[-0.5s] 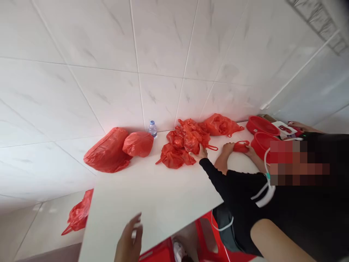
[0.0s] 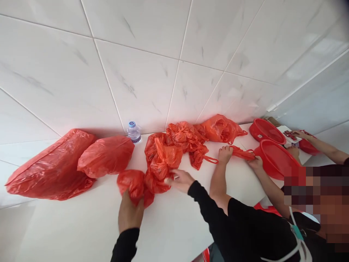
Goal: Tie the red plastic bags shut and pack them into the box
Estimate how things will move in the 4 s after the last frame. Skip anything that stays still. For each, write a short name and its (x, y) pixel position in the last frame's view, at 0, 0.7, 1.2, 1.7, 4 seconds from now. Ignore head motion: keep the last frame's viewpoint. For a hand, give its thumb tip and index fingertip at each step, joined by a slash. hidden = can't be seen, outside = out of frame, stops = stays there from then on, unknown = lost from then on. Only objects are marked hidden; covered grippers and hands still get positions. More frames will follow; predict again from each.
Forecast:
bunch of red plastic bags: (153, 169) (156, 164) (147, 182) (133, 198) (153, 206)
left hand: (141, 193)/(131, 186) (157, 185)/(148, 176) (143, 205)/(132, 200) (101, 251)/(94, 221) (149, 200)/(146, 199)
right hand: (175, 171)/(174, 164) (175, 144)/(175, 135) (164, 189)/(157, 174) (170, 159)/(173, 148) (160, 176)/(160, 175)

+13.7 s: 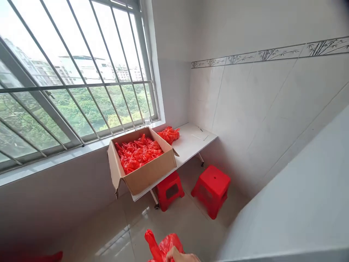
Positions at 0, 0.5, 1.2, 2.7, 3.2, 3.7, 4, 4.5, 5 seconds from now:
bunch of red plastic bags: hidden (178, 152) (171, 142) (175, 142) stops

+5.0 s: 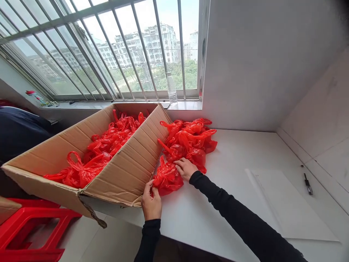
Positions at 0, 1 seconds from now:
right hand: (176, 166)/(173, 163) (173, 173)/(169, 169)

